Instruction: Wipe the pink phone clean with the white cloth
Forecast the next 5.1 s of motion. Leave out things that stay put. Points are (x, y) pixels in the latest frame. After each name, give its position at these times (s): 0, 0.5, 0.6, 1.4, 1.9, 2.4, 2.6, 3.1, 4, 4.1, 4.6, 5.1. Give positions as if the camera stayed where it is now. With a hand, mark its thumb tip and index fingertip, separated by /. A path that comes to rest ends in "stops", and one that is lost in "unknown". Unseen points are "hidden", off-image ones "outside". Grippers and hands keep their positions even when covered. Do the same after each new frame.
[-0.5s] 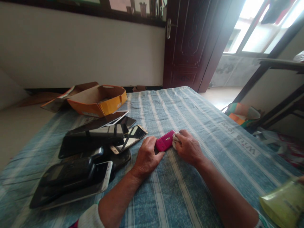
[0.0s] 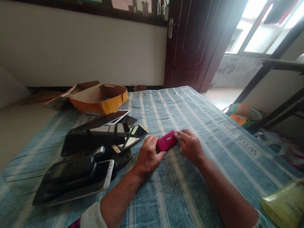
white cloth: (178, 136) (176, 135) (175, 135) (167, 141) (166, 140) (168, 137) (169, 136) (171, 133) (175, 136) (178, 136) (185, 133) (173, 138)
right hand: (183, 139)/(174, 135) (181, 138)/(174, 133) (180, 138)/(174, 134) (170, 143)/(166, 145) (168, 141)/(165, 141) (167, 138)/(165, 138) (167, 137)/(166, 138) (175, 137)/(172, 133) (179, 143)/(175, 136) (182, 142)/(178, 136) (191, 137)/(186, 133) (178, 145)/(172, 142)

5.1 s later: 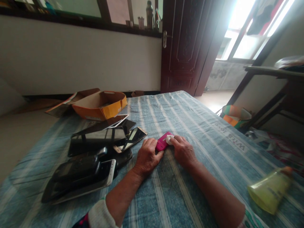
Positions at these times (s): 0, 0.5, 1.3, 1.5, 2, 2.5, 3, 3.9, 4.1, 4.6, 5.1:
white cloth: (170, 139) (170, 139) (170, 139) (170, 139) (170, 137) (165, 137) (164, 139) (168, 134) (162, 136) (170, 134) (172, 133)
right hand: (175, 144)/(169, 142) (176, 144)/(169, 142) (176, 145)/(170, 142) (176, 144)/(170, 142) (178, 143)/(170, 138) (172, 142)/(163, 138) (168, 143)/(161, 141) (170, 138)/(167, 138) (165, 142)/(162, 140) (172, 139)/(167, 137) (173, 137)/(169, 136)

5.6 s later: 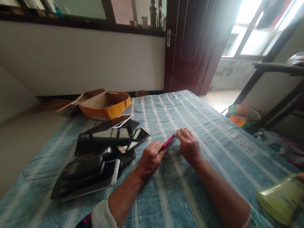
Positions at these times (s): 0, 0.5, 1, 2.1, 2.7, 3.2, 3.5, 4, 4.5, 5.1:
pink phone: (167, 143) (165, 144) (161, 142) (158, 136) (156, 138) (159, 137) (160, 137) (159, 141) (164, 141) (165, 145)
white cloth: (177, 132) (172, 136) (166, 137) (164, 133) (158, 134) (166, 135) (167, 138) (175, 132) (179, 130) (178, 131)
left hand: (166, 150)/(167, 147) (166, 149)/(167, 147) (164, 145)/(166, 146) (160, 138)/(162, 137) (160, 138)/(161, 138) (160, 138)/(162, 137) (160, 138)/(162, 137) (155, 133)/(156, 135) (158, 137)/(161, 140) (158, 143)/(156, 147)
right hand: (179, 135)/(174, 134) (174, 140)/(168, 137) (171, 142)/(164, 138) (168, 138)/(160, 132) (165, 139)/(156, 134) (171, 137)/(163, 132) (172, 138)/(165, 133) (176, 133)/(171, 130) (180, 131)/(176, 128) (181, 133)/(175, 131)

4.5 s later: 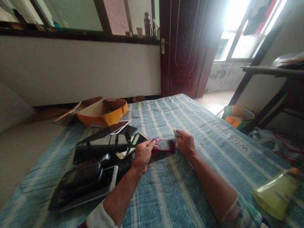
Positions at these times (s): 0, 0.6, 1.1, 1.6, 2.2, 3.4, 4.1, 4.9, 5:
pink phone: (162, 145) (163, 149) (157, 150) (158, 150) (162, 148) (158, 149) (158, 148) (161, 150) (161, 150)
white cloth: (177, 134) (176, 135) (161, 149) (159, 146) (162, 152) (159, 147) (164, 146) (169, 145) (169, 146)
left hand: (156, 141)/(159, 145) (156, 148)/(154, 152) (156, 155)/(159, 148) (159, 154)/(161, 148) (156, 156)/(160, 149) (156, 154)/(159, 149) (156, 154)/(159, 149) (156, 157)/(159, 149) (157, 157)/(159, 149)
right hand: (177, 135)/(173, 132) (178, 137)/(173, 135) (163, 153)/(161, 154) (161, 150)/(160, 151) (165, 158)/(162, 159) (162, 153)/(157, 152) (161, 153)/(157, 148) (174, 149)/(168, 148) (173, 152)/(167, 148)

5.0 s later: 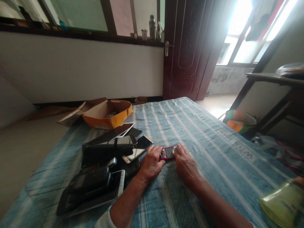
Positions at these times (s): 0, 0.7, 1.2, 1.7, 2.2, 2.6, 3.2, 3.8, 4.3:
white cloth: (174, 150) (173, 147) (172, 146) (175, 148) (175, 149) (176, 150) hidden hidden (167, 151)
right hand: (179, 156)/(173, 152) (171, 152)/(165, 149) (176, 150)/(171, 148) (178, 154)/(174, 150) (169, 160)/(164, 152) (180, 156)/(175, 150) (167, 156)/(163, 149) (169, 155)/(164, 153) (169, 157)/(167, 156)

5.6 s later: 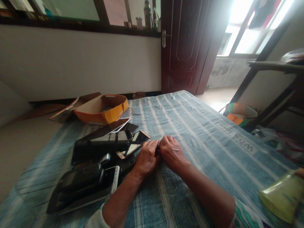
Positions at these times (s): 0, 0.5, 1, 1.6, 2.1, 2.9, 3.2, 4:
pink phone: (158, 148) (163, 147) (159, 147) (163, 147) (165, 146) (165, 146) (165, 146) (166, 144)
white cloth: hidden (172, 140) (172, 140) (172, 140) (175, 143) (174, 143) (174, 143) (164, 148)
right hand: (162, 147)/(161, 147) (174, 143)/(173, 144) (162, 147)/(162, 146) (174, 143)/(172, 144) (177, 149)/(175, 150) (176, 148)/(175, 148) (177, 148)/(175, 148) (165, 156)/(164, 154)

